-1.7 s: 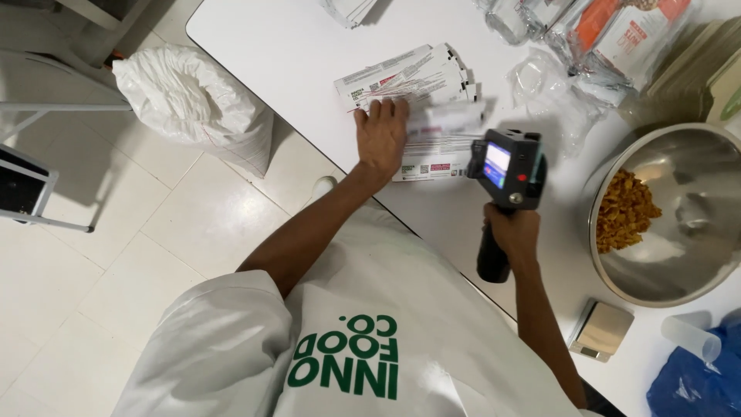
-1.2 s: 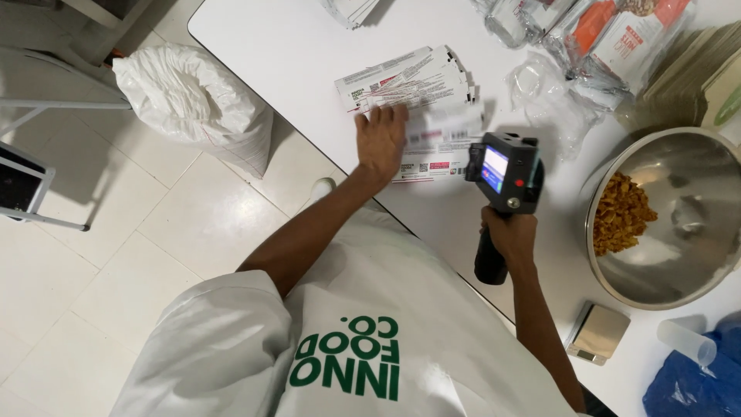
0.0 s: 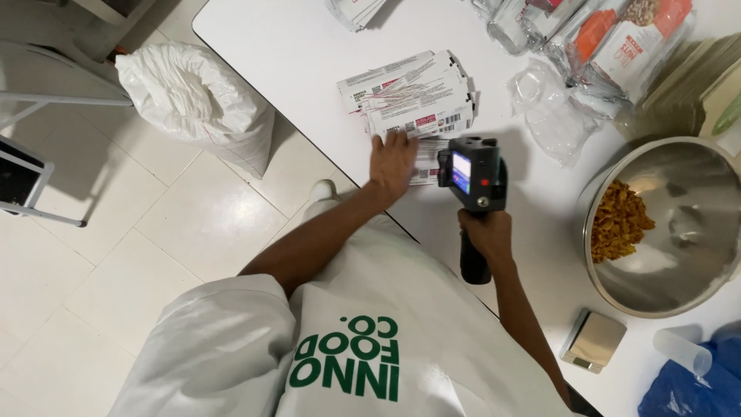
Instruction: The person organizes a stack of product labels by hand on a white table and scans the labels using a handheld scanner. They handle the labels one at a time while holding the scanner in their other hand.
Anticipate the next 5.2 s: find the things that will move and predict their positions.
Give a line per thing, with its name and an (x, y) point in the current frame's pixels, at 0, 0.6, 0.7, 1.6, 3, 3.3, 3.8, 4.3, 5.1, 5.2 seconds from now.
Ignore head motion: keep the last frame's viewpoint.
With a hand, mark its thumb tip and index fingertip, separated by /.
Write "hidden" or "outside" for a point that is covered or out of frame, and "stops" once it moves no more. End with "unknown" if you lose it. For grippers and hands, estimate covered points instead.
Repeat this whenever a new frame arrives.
black handheld scanner: (474, 178) (473, 177) (490, 178) (470, 177) (483, 177) (505, 174) (504, 176) (523, 187) (508, 232) (500, 236)
neat stack of white product labels: (427, 164) (427, 164) (427, 164) (427, 164) (427, 164) (427, 164) (427, 164) (439, 165) (433, 155) (435, 152)
left hand: (412, 171)/(413, 146) (408, 165)/(413, 152) (409, 165)/(414, 157) (406, 163)/(411, 151) (415, 164)/(412, 135) (410, 169)/(414, 155) (405, 173)/(412, 157) (404, 171)/(411, 149) (432, 183)/(431, 115) (422, 199)/(434, 139)
right hand: (462, 219)/(464, 222) (459, 217)/(463, 221) (476, 215)/(482, 220) (461, 215)/(463, 219) (466, 217)/(472, 221) (487, 213)/(491, 218) (489, 214)/(497, 218) (497, 224)/(499, 222) (465, 252)/(473, 251) (456, 256)/(464, 257)

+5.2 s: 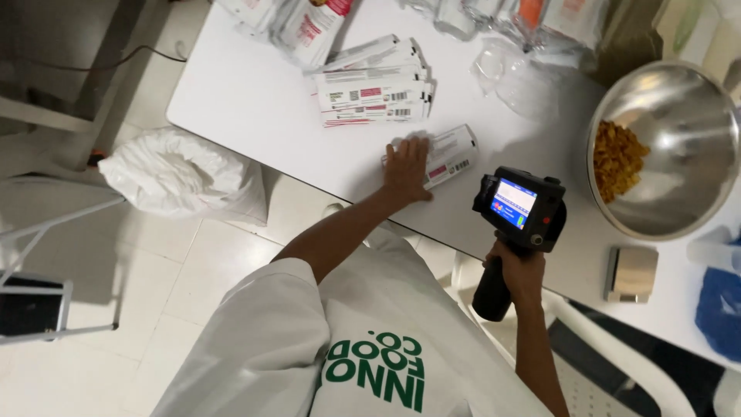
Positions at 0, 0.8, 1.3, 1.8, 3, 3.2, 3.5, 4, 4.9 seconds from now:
black handheld scanner: (520, 213) (490, 188) (484, 186) (472, 180) (495, 184) (498, 185) (500, 186) (493, 184) (500, 188)
fanned pile of white product labels: (373, 83) (373, 83) (373, 83) (373, 83) (381, 94) stops
left hand: (432, 200)/(425, 142) (410, 171)/(411, 166) (408, 169)/(412, 165) (418, 186)/(416, 164) (372, 143)/(359, 114) (370, 131)/(373, 110) (380, 104)/(378, 101) (377, 140)/(371, 115) (388, 146)/(377, 122)
right hand: (486, 246)/(493, 243) (476, 221)/(479, 229) (467, 219)/(468, 227) (453, 216)/(455, 226) (478, 219)/(480, 220) (480, 223)/(482, 221) (481, 226)/(482, 222) (476, 222)/(478, 219) (481, 229)/(481, 222)

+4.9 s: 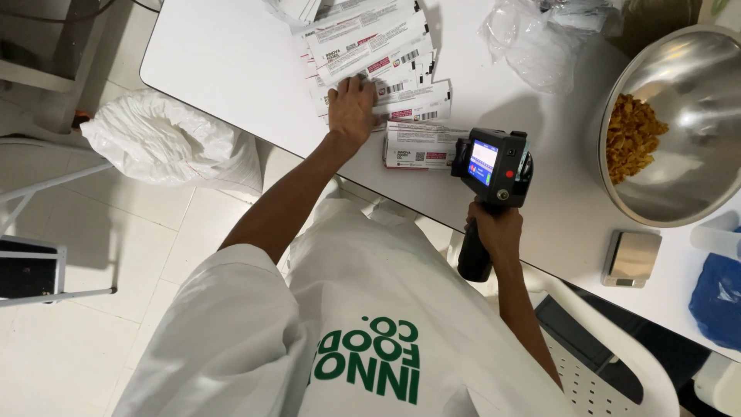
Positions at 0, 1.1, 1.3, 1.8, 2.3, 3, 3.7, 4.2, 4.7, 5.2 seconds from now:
black handheld scanner: (496, 170) (497, 177) (477, 169) (497, 172) (509, 170) (472, 165) (471, 166) (466, 166) (520, 169) (504, 162)
left hand: (380, 119)/(368, 92) (354, 88)/(355, 76) (405, 146)/(401, 131) (384, 120)/(387, 106) (391, 129)/(393, 118) (410, 153)/(406, 126) (403, 146)/(401, 142) (404, 151)/(402, 149) (391, 144)/(393, 139) (400, 143)/(406, 131)
right hand: (473, 213)/(474, 207) (467, 214)/(469, 221) (452, 209)/(455, 215) (467, 208)/(468, 214) (476, 205)/(479, 211) (449, 205)/(455, 210) (460, 204)/(462, 212) (450, 206)/(456, 215) (486, 202)/(487, 209) (478, 198)/(480, 207)

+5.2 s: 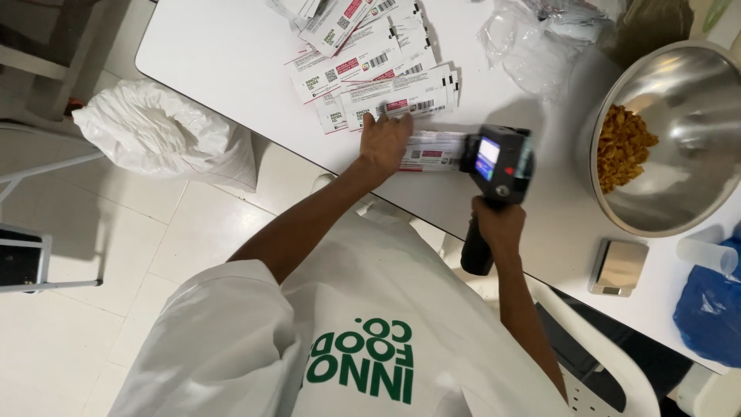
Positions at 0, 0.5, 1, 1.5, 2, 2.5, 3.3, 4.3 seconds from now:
black handheld scanner: (500, 169) (486, 167) (479, 164) (507, 171) (494, 167) (490, 168) (467, 167) (475, 167)
left hand: (399, 147)/(405, 135) (399, 145)/(403, 136) (396, 149)/(399, 138) (384, 140)/(388, 131) (399, 152)/(397, 146) (397, 145)/(400, 140) (397, 152)/(393, 130) (374, 128)/(379, 116)
right hand: (474, 204)/(475, 212) (471, 204)/(473, 211) (462, 203)/(466, 206) (472, 208)/(478, 211) (473, 206)/(474, 212) (467, 205)/(470, 213) (446, 207)/(450, 216) (455, 205)/(457, 214)

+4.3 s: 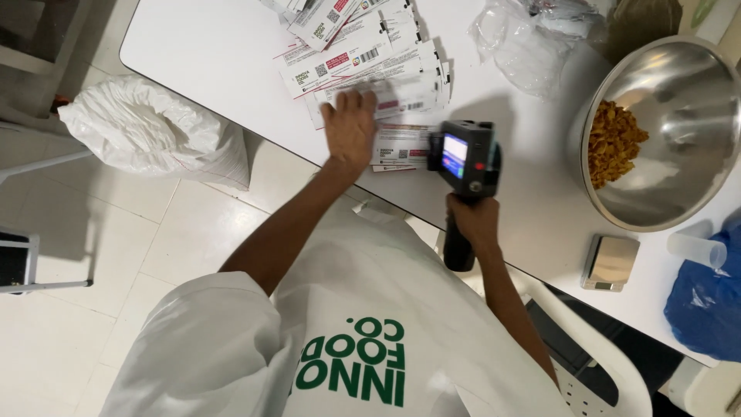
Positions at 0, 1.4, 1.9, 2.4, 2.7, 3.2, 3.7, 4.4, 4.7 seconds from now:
black handheld scanner: (467, 162) (491, 162) (493, 158) (492, 159) (453, 161) (451, 161) (452, 164) (489, 160) (454, 168)
left hand: (365, 123)/(370, 111) (385, 152)/(387, 142) (387, 146)/(389, 135) (385, 155)/(389, 140) (385, 155)/(386, 137) (388, 143)/(389, 136) (389, 161)/(392, 148) (393, 155)/(396, 147) (398, 151)/(398, 151)
right hand: (447, 201)/(450, 210) (466, 202)/(472, 207) (468, 201)/(473, 203) (470, 201)/(473, 208) (443, 203)/(448, 207) (443, 204)/(447, 209) (446, 207)/(448, 211) (471, 200)/(475, 207) (446, 208)/(452, 213)

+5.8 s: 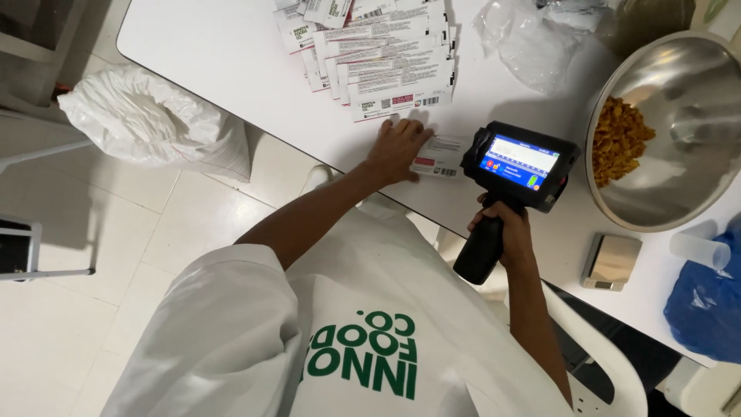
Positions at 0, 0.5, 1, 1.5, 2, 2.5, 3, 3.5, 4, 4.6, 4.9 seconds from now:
black handheld scanner: (519, 169) (456, 172) (455, 170) (452, 169) (465, 170) (477, 171) (482, 174) (486, 175) (502, 177) (453, 169) (491, 172)
neat stack of white product labels: (431, 154) (413, 154) stops
left hand: (417, 180)/(431, 132) (392, 154)/(395, 143) (395, 151)/(398, 138) (392, 157)/(396, 136) (377, 123)/(385, 112) (385, 132)/(386, 106) (376, 130)/(381, 110) (375, 129)/(380, 112) (384, 161)/(395, 145) (389, 151)/(391, 145) (377, 135)/(382, 127)
right hand: (482, 210)/(479, 200) (440, 211)/(445, 216) (440, 208)/(443, 213) (437, 208)/(439, 213) (445, 210)/(448, 216) (454, 210)/(455, 218) (460, 212)/(462, 216) (460, 213)/(462, 219) (476, 215)/(480, 221) (438, 211)/(444, 216) (465, 210)/(470, 216)

